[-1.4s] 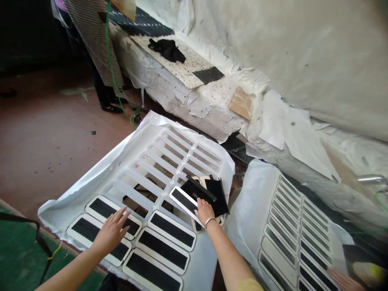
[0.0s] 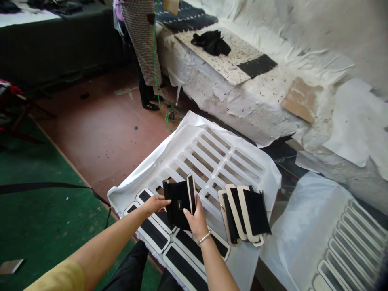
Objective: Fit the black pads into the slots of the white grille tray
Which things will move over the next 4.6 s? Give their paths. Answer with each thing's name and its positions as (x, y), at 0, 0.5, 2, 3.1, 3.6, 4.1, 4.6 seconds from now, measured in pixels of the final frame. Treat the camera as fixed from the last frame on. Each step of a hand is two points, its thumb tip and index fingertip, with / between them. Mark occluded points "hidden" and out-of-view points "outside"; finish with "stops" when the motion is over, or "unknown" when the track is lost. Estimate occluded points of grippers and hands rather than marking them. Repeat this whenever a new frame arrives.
black pad with white rim: (181, 202) (172, 194) (166, 196) stops
black pad with white rim: (255, 213) (255, 213) (255, 213) (255, 213) (255, 210) (223, 211) (189, 208)
left hand: (172, 201)/(170, 204) (150, 187)/(148, 184) (148, 185)/(145, 187) (152, 187)/(147, 189) (168, 205)/(168, 200) (201, 211)/(199, 201) (191, 210)/(191, 207)
right hand: (186, 210)/(195, 195) (179, 205)/(181, 189) (185, 210)/(185, 207) (195, 208)/(196, 203) (248, 223)/(253, 219) (249, 227)/(241, 217) (196, 215)/(196, 205)

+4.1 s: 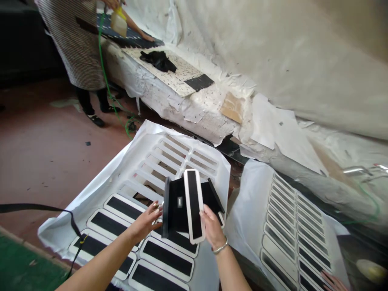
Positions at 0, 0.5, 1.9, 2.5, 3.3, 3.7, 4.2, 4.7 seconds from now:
black pad with white rim: (184, 206) (150, 212) (134, 193) (138, 193) (137, 193) (138, 193) stops
left hand: (159, 211)/(159, 203) (149, 213)/(151, 210) (114, 191)/(113, 190) (118, 187)/(117, 186) (117, 185)/(115, 188) (117, 185)/(115, 188) (133, 204)/(136, 191) (139, 201)/(139, 190)
right hand: (201, 210)/(197, 205) (155, 217)/(157, 207) (135, 204)/(143, 189) (155, 201)/(160, 194) unknown

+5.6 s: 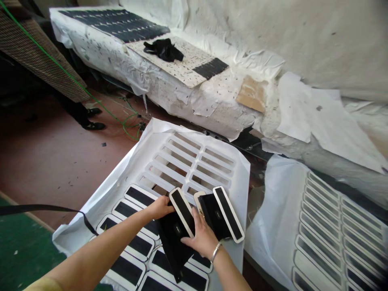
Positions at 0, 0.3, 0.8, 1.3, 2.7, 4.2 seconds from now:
black pad with white rim: (178, 226) (172, 183) (159, 173) (161, 175) (153, 184) (157, 188)
left hand: (178, 208)/(180, 203) (157, 186)/(158, 184) (144, 171)/(145, 171) (144, 173)/(145, 176) (135, 179)/(135, 178) (136, 177)/(134, 180)
right hand: (186, 239)/(194, 207) (184, 195)/(184, 180) (172, 181)/(171, 168) (173, 184)/(174, 169) (155, 192)/(160, 182) (177, 194)/(177, 199)

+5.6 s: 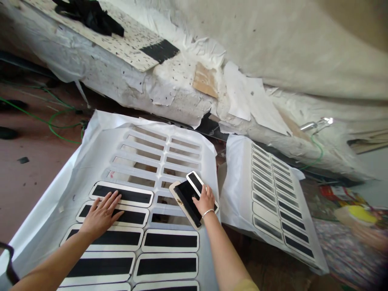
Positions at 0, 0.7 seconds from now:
black pad with white rim: (197, 192) (221, 193)
left hand: (122, 211)/(120, 195) (178, 211)/(175, 201)
right hand: (194, 197)/(202, 186) (229, 198)/(228, 191)

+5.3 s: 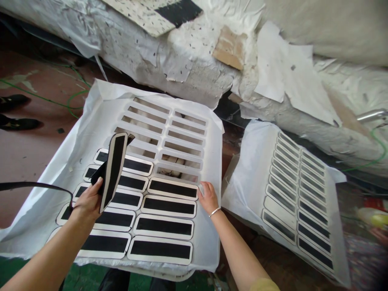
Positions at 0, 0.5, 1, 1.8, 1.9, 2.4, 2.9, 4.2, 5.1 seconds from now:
black pad with white rim: (112, 170) (125, 171) (143, 183) (179, 209) (179, 196) (182, 157) (185, 164) (172, 172) (179, 175)
left hand: (104, 182)/(110, 180) (114, 180)/(119, 178) unknown
right hand: (197, 189)/(198, 181) (189, 197)/(191, 186) (193, 207)/(193, 205) (203, 195)/(192, 186) (202, 190)/(194, 175) (195, 167)/(197, 149) (199, 169)/(202, 154) (179, 181)/(183, 167) (199, 181)/(203, 179)

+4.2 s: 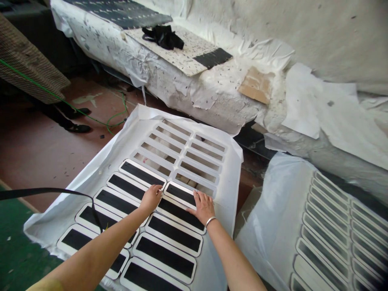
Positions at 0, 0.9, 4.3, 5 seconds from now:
left hand: (160, 191)/(163, 188) (170, 215)/(172, 197) unknown
right hand: (187, 206)/(194, 191) (209, 211)/(214, 210) unknown

